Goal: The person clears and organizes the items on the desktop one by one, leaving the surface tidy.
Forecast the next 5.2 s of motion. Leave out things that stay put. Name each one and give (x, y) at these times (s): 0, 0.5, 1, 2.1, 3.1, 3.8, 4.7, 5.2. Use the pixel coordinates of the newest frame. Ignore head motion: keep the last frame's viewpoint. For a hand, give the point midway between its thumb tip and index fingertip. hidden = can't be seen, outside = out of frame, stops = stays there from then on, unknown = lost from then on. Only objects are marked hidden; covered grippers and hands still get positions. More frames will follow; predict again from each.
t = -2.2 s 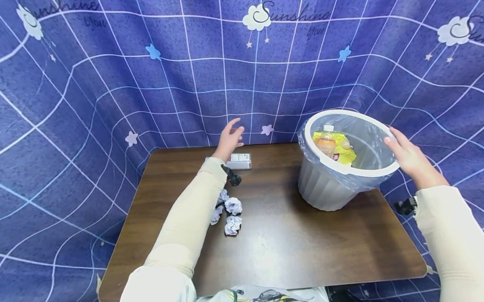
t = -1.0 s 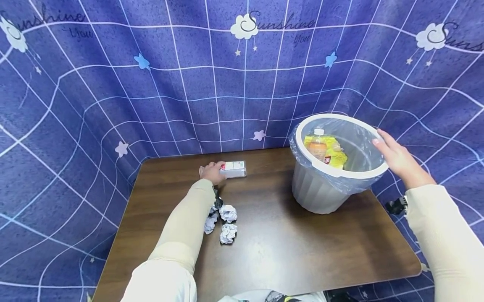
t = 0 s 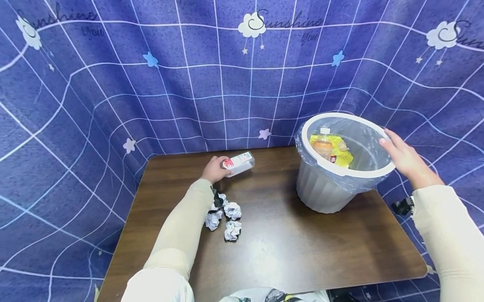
clear plastic bottle with white and red label: (237, 165) (246, 150) (255, 138) (302, 119) (329, 159) stops
left hand: (226, 165) (233, 151) (243, 139) (286, 119) (318, 107) (249, 131) (213, 183) (215, 197)

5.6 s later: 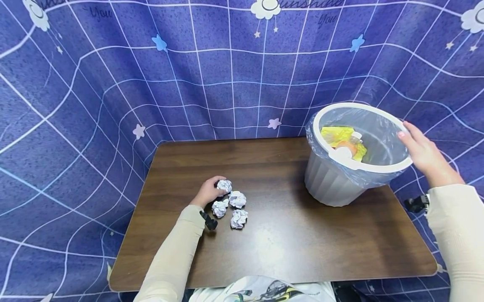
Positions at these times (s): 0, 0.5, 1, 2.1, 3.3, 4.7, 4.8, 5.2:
crumpled white paper ball: (224, 186) (225, 175) (232, 164) (257, 136) (297, 112) hidden hidden hidden
left hand: (221, 186) (221, 173) (227, 161) (253, 134) (293, 109) (262, 134) (254, 140) (224, 167)

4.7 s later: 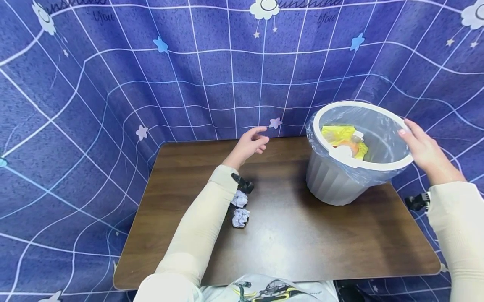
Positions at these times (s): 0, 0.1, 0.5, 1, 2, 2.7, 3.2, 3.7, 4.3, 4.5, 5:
crumpled white paper ball: (223, 208) (223, 208) (223, 208) (223, 208) (219, 204) (215, 192) (215, 177) (222, 162) (237, 147) (242, 143) (256, 130)
left hand: (263, 134) (255, 140) (225, 166) (216, 191) (218, 204) (213, 191) (213, 175) (220, 161) (234, 147) (240, 142) (253, 130)

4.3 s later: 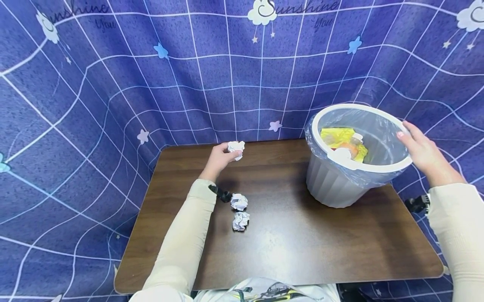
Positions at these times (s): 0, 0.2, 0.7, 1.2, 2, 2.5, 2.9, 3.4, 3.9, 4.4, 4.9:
crumpled white paper ball: (236, 150) (241, 145) (255, 133) (276, 121) (316, 114) (333, 148) hidden hidden hidden hidden hidden
left hand: (234, 150) (239, 145) (253, 133) (275, 122) (317, 114) (318, 105) (288, 112) (242, 146) (230, 177) (233, 191) (236, 199)

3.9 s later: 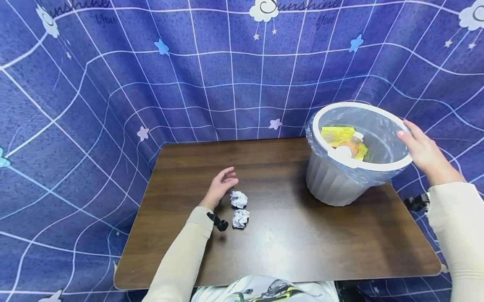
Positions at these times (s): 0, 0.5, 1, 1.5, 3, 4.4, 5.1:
crumpled white paper ball: (239, 200) (239, 200) (239, 200) (237, 194) (248, 150) (317, 117) hidden
left hand: (230, 174) (233, 189) (236, 196) (234, 190) (244, 145) (311, 110) (305, 104)

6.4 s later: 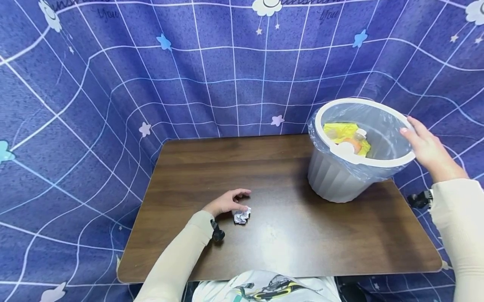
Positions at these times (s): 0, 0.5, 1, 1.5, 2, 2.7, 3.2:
crumpled white paper ball: (241, 215) (242, 208) (245, 190) (253, 166) (263, 150) (293, 121) (329, 109)
left hand: (245, 201) (242, 209) (245, 190) (252, 167) (263, 151) (294, 120) (330, 104)

